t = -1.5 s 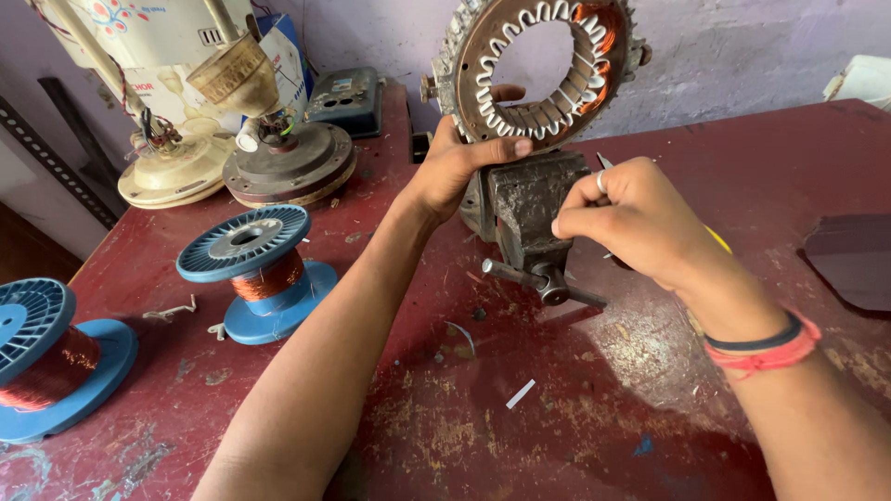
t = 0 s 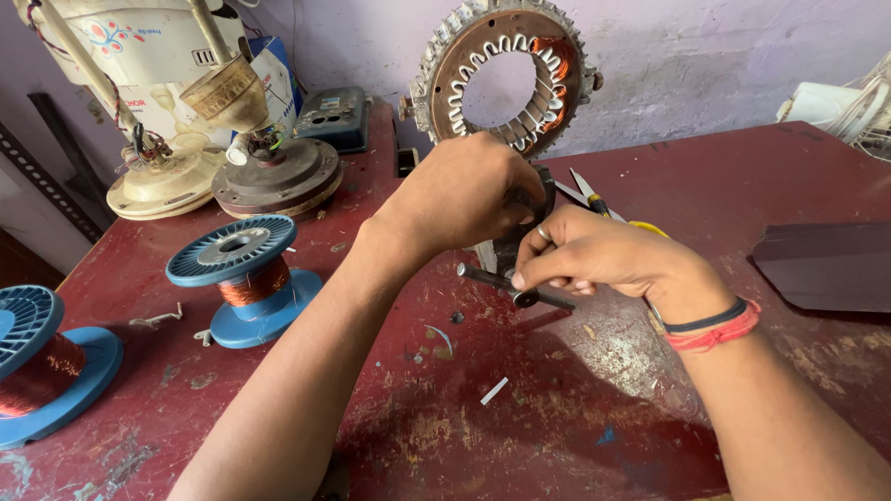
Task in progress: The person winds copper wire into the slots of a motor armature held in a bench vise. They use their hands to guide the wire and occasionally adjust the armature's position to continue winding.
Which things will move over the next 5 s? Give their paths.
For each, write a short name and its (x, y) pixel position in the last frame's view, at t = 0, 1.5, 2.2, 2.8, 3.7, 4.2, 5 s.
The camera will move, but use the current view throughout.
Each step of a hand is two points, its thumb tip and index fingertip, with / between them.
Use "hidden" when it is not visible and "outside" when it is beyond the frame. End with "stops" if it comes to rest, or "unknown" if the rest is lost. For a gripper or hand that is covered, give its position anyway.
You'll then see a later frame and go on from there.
thin copper wire strand: (530, 239) (515, 115) (507, 159) (501, 154) (503, 161) (478, 163) (512, 174)
left hand: (519, 211)/(533, 206) (383, 67)/(372, 74) (398, 60)/(470, 84) (402, 56)/(483, 85) (404, 62)/(475, 76) (397, 59)/(473, 78) (412, 65)/(474, 85)
right hand: (522, 286)/(531, 292) (580, 142)/(582, 135) (555, 167)/(531, 105) (535, 172)/(501, 102) (505, 174)/(505, 160) (467, 192)/(458, 171) (518, 167)/(518, 174)

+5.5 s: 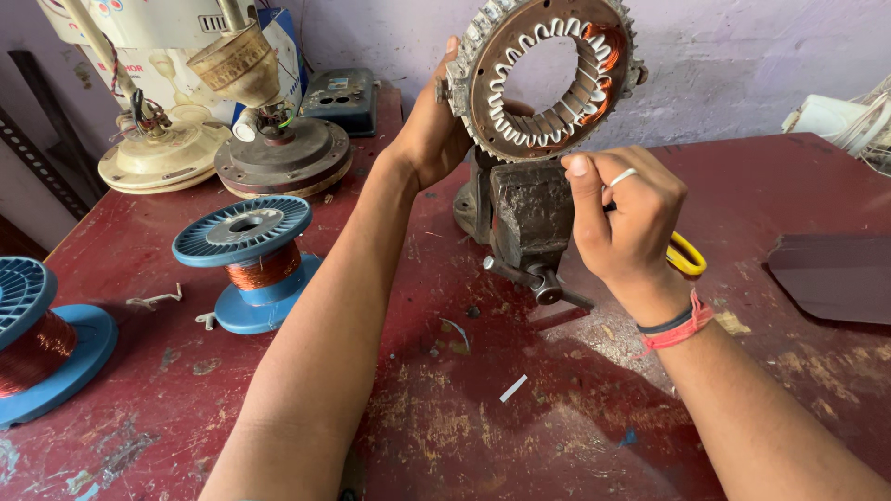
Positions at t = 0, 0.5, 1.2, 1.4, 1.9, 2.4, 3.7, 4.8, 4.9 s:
thin copper wire strand: (546, 166) (549, 166) (549, 166) (551, 166) (562, 168) (572, 167) (573, 156) (561, 142) (559, 142)
left hand: (449, 40)/(511, 60) (449, 49)/(499, 59) (462, 61)/(503, 73) (466, 63)/(504, 71) (448, 104)/(485, 82) (537, 146)/(502, 91) (540, 140)/(512, 81) (547, 151)/(521, 88) (545, 152)/(521, 89)
right hand: (576, 156)/(572, 163) (578, 154)/(574, 172) (590, 167)/(607, 201) (594, 167)/(611, 203) (588, 166)/(606, 199) (598, 163)/(615, 198) (606, 148)/(605, 176) (572, 138)/(566, 146) (571, 139)/(566, 145)

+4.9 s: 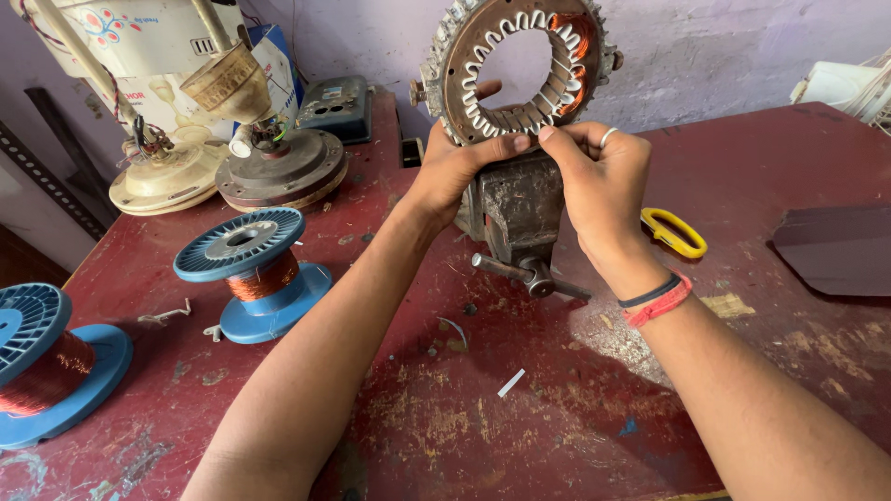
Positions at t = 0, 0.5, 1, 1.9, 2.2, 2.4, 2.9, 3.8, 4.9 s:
thin copper wire strand: (536, 136) (545, 161) (545, 164) (543, 143) (533, 132) (535, 131) (532, 133) (543, 145) (477, 180)
left hand: (521, 147)/(498, 87) (521, 147)/(500, 88) (521, 147)/(502, 88) (522, 150)/(501, 90) (525, 150)/(501, 90) (524, 149)/(500, 93) (522, 150)/(499, 89) (523, 160)/(505, 94) (452, 191)/(473, 187)
right hand: (547, 132)/(544, 138) (567, 175)/(567, 193) (570, 175)/(580, 209) (561, 135)/(567, 142) (544, 125)/(611, 64) (542, 125)/(560, 85) (541, 131)/(532, 100) (556, 139)/(541, 113) (487, 218)/(489, 161)

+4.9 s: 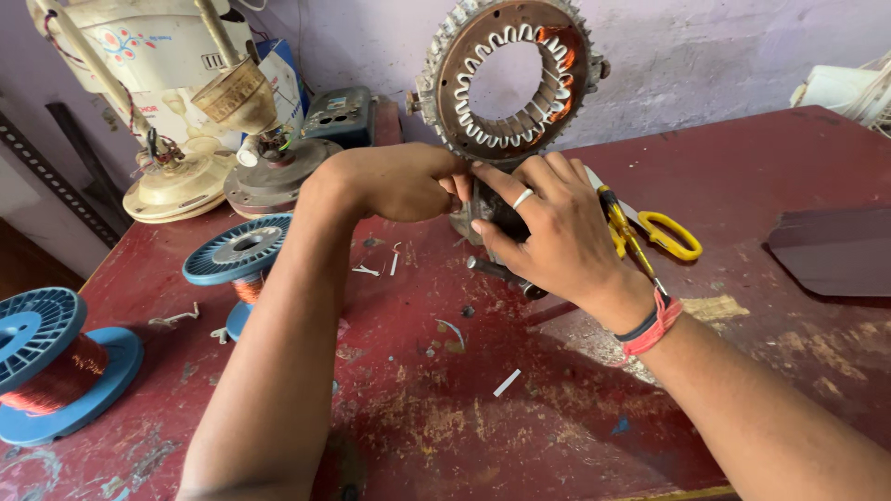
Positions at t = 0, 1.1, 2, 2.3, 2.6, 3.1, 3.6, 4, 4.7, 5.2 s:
thin copper wire strand: (469, 188) (511, 203) (545, 144) (532, 142) (551, 160) (556, 175) (597, 148) (551, 138) (528, 139) (480, 229)
left hand: (446, 198)/(467, 194) (516, 176)/(542, 159) (526, 177)/(540, 161) (501, 181)/(509, 131) (525, 180)/(538, 148) (544, 166)/(524, 170) (533, 165)/(529, 167) (528, 163)/(538, 133) (392, 42)/(457, 71) (402, 32)/(497, 52)
right hand: (479, 223)/(480, 169) (514, 214)/(532, 231) (583, 146)/(560, 134) (571, 153)/(551, 136) (589, 152)/(574, 158) (594, 165)/(574, 177) (693, 125)/(667, 133) (594, 139)/(574, 139) (557, 166)/(539, 134) (544, 169)/(520, 121)

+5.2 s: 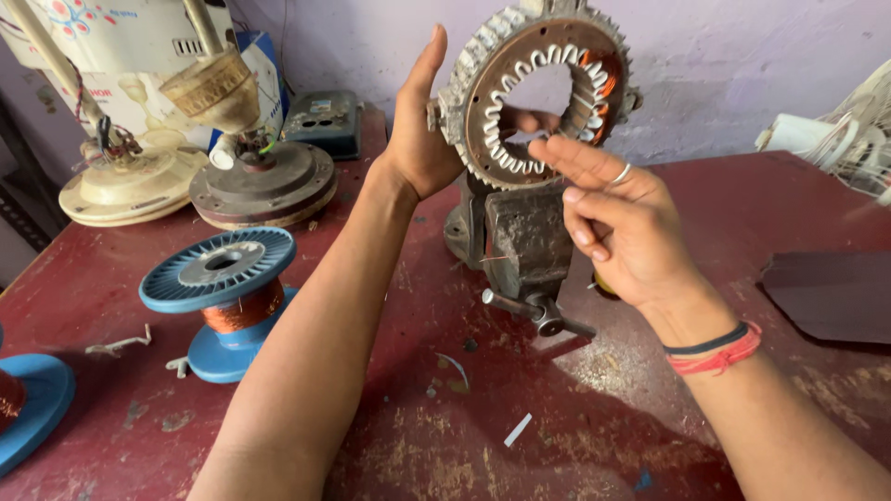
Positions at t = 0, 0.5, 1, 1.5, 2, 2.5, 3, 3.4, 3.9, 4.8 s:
thin copper wire strand: (498, 256) (492, 249) (538, 187) (537, 188) (547, 185) (496, 260) (492, 257) (496, 257) (498, 257) (488, 256)
left hand: (431, 34)/(530, 69) (438, 41)/(522, 77) (443, 49)/(516, 76) (451, 65)/(508, 95) (457, 74)/(506, 92) (464, 80)/(504, 92) (464, 85)/(511, 111) (464, 87)/(509, 103) (462, 89)/(506, 100) (459, 91)/(510, 112)
right hand: (574, 198)/(554, 145) (568, 188)/(568, 160) (546, 201)/(552, 177) (552, 192)/(547, 173) (564, 191)/(567, 175) (564, 190)/(554, 163) (558, 193)/(548, 156) (566, 184)/(555, 164) (562, 184)/(568, 171) (549, 182)/(564, 175)

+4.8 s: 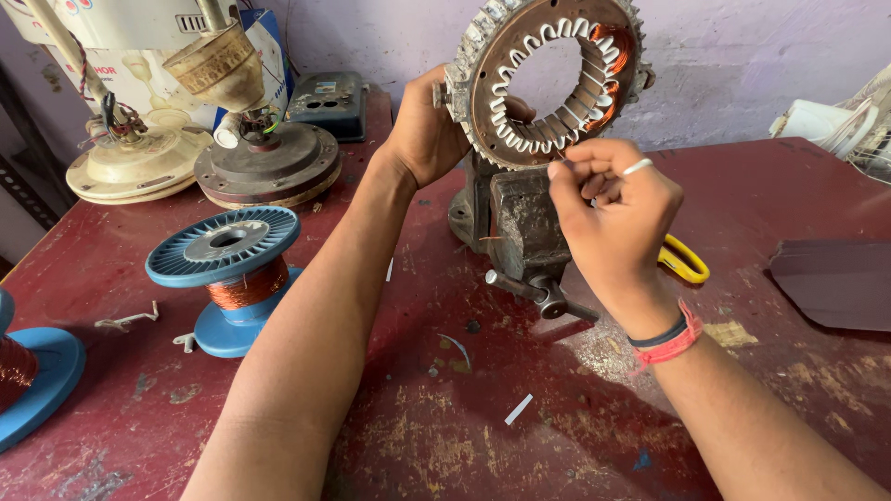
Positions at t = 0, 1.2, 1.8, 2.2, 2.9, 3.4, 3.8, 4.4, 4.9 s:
thin copper wire strand: (491, 238) (486, 220) (493, 231) (493, 216) (490, 220) (486, 230) (506, 224) (508, 227) (575, 157)
left hand: (465, 67)/(517, 90) (467, 69)/(512, 80) (469, 75)/(513, 87) (473, 81)/(517, 89) (476, 80)/(518, 94) (474, 79)/(520, 88) (474, 75)/(522, 90) (452, 120)/(509, 71) (558, 148)/(534, 116)
right hand: (555, 162)/(572, 154) (542, 165)/(548, 162) (581, 162)/(573, 148) (579, 159)/(576, 132) (561, 164)/(566, 119) (577, 161)/(576, 144) (591, 164)/(584, 154) (590, 168)/(586, 155) (591, 168)/(592, 154)

